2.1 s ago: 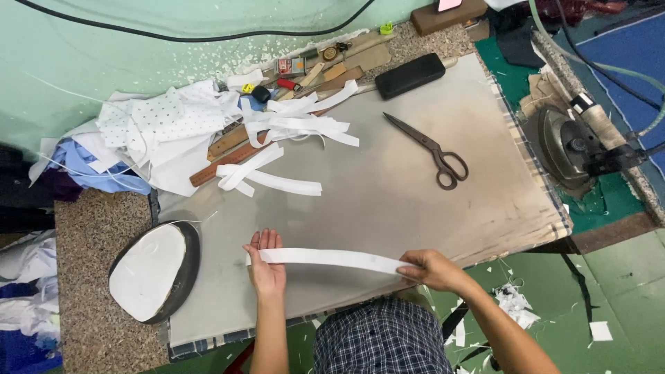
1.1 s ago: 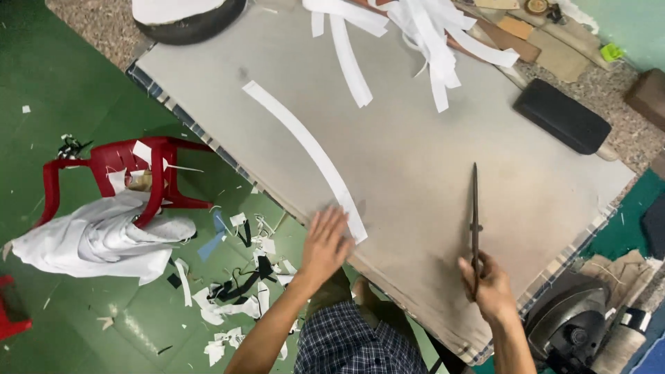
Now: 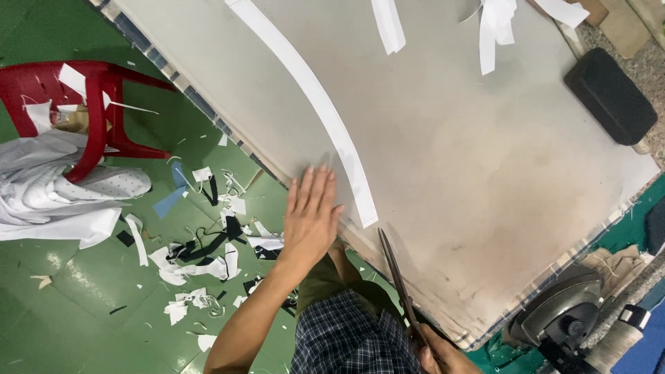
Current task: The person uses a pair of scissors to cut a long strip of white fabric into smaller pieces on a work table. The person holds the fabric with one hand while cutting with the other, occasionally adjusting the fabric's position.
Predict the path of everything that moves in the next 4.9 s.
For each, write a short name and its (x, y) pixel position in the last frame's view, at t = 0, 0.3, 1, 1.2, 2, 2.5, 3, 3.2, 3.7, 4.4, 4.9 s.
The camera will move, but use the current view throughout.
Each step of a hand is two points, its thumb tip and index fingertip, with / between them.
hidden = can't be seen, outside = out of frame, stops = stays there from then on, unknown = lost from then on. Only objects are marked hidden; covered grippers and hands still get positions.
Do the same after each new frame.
large dark metal scissors: (404, 299) (381, 266) (371, 253) (370, 254) (372, 250) (371, 246) (375, 248) (375, 246) (369, 227) (365, 217) (370, 219)
left hand: (344, 207)/(332, 173) (357, 194)/(348, 160) (357, 191)/(349, 158) (357, 190)/(348, 158) (355, 189)/(347, 157) (356, 189)/(347, 157) (356, 188)/(347, 157) (356, 189)/(347, 157) (356, 198)/(345, 161) stops
right hand: (421, 341)/(403, 331) (391, 310)/(375, 305) (379, 303)/(370, 294) (375, 302)/(370, 293) (377, 301)/(373, 299) (378, 298)/(374, 298) (383, 301)/(381, 303) (384, 300)/(383, 302) (386, 281)/(376, 281) (376, 272)/(374, 269) (382, 272)/(384, 279)

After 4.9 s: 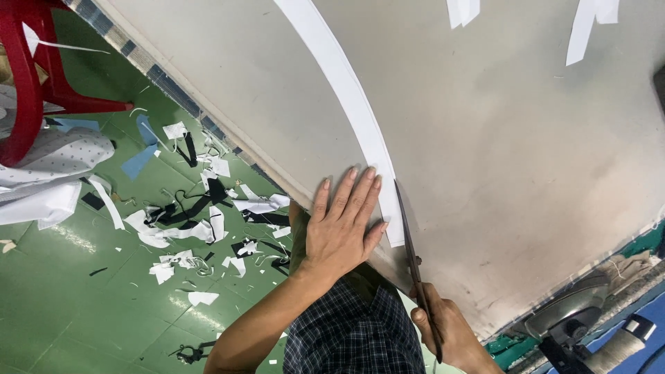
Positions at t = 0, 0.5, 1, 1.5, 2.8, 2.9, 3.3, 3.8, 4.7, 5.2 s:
long curved white fabric strip: (349, 91) (343, 78) stops
large dark metal scissors: (412, 262) (410, 242) (411, 248) (411, 249) (408, 228) (408, 226) (407, 220) (409, 220) (402, 191) (405, 192)
left hand: (389, 221)/(380, 176) (387, 221)/(373, 170) (383, 213)/(376, 162) (384, 212)/(377, 162) (366, 134)/(347, 80) (366, 130)/(348, 74) (364, 128)/(347, 74) stops
right hand: (415, 308)/(409, 302) (417, 289)/(402, 280) (419, 296)/(404, 289) (413, 295)/(405, 287) (416, 278)/(401, 265) (417, 277)/(401, 265) (413, 269)/(400, 259) (415, 266)/(408, 263) (411, 239)/(400, 234) (415, 239)/(407, 237)

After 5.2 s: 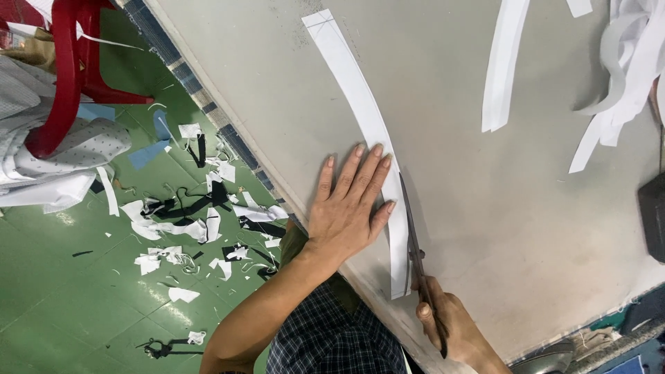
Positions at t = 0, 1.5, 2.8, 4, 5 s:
long curved white fabric strip: (379, 146) (382, 155) (382, 157) (382, 169) (383, 171)
large dark metal scissors: (416, 257) (412, 227) (406, 197) (402, 180) (397, 164)
left hand: (394, 201)/(389, 155) (383, 184)/(376, 130) (366, 125)/(357, 68) (361, 125)/(339, 61) (348, 99)/(337, 32)
right hand: (421, 304)/(410, 295) (415, 274)/(409, 265) (414, 244)/(403, 238) (415, 230)/(403, 230) (410, 212)/(398, 213)

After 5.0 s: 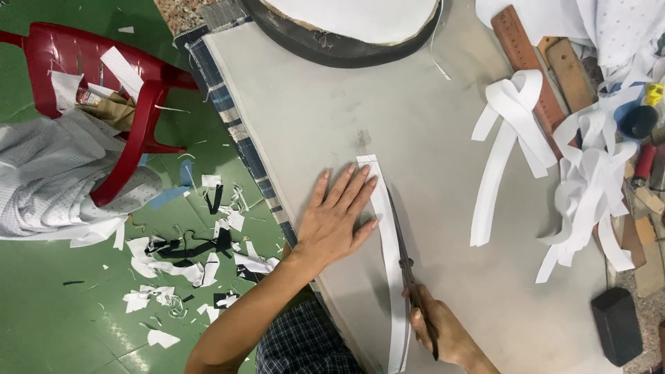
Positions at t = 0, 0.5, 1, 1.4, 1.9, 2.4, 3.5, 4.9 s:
long curved white fabric strip: (394, 267) (393, 261) (393, 261) (393, 261) (393, 261) (393, 261) (393, 261) (386, 227)
large dark metal scissors: (405, 265) (405, 262) (407, 261) (412, 264) (403, 242) (401, 239) (406, 238) (486, 312)
left hand: (378, 221)/(376, 177) (378, 221)/(376, 176) (379, 220)/(376, 174) (379, 221)/(371, 173) (379, 220)/(370, 171) (378, 220)/(369, 171) (379, 220)/(369, 171) (361, 163)/(336, 112)
right hand: (415, 309)/(402, 302) (412, 306)/(402, 300) (414, 305)/(406, 301) (422, 305)/(407, 301) (411, 282)/(403, 278) (406, 278)/(400, 278) (414, 277)/(408, 275) (469, 348)/(458, 336)

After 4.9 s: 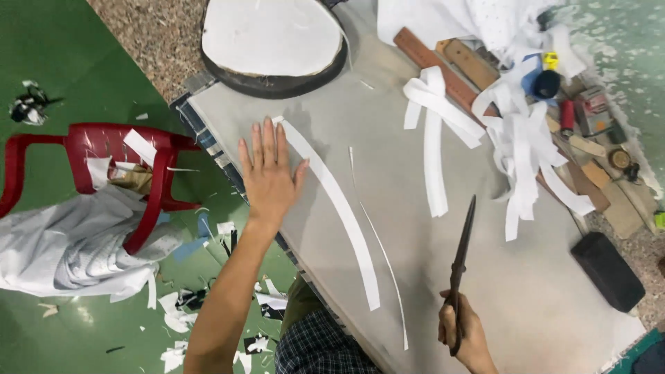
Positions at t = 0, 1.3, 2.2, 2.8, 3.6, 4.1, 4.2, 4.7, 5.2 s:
long curved white fabric strip: (343, 206) (338, 199) (334, 193) stops
large dark metal scissors: (457, 270) (403, 332) (387, 307) (389, 307) (387, 300) (385, 291) stops
left hand: (308, 158)/(279, 125) (356, 255)/(350, 224) (355, 253)/(349, 223) stops
right hand: (447, 304)/(440, 298) (422, 362)/(406, 371) (386, 342)/(387, 341) (389, 343)/(391, 342) (387, 334)/(388, 336) (387, 322)/(384, 327) (389, 321)/(388, 323) stops

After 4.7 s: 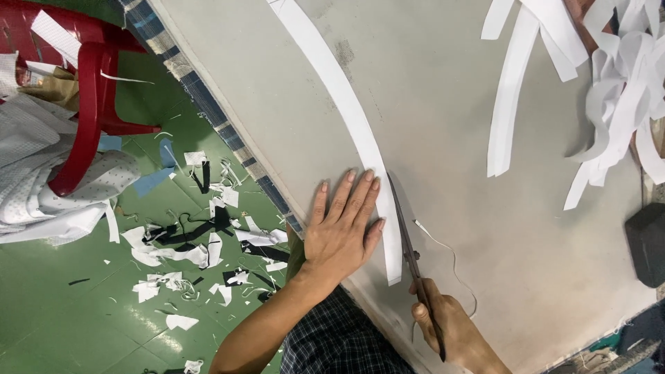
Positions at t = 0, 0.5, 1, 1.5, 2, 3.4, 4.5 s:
long curved white fabric strip: (361, 133) (361, 133) (361, 135) (360, 135) (360, 135) (396, 176) (381, 163)
large dark metal scissors: (412, 258) (413, 258) (412, 240) (405, 229) (429, 227) (459, 351) (415, 329)
left hand: (384, 219)/(380, 179) (385, 219)/(379, 178) (370, 182)/(364, 135) (370, 180)/(363, 133) (350, 179)/(330, 133) (412, 255)/(426, 210) (399, 261)/(406, 227)
right hand: (416, 304)/(412, 300) (418, 301)/(414, 302) (423, 287)/(409, 282) (410, 274)/(407, 268) (425, 271)/(418, 267) outside/(428, 368) outside/(402, 363)

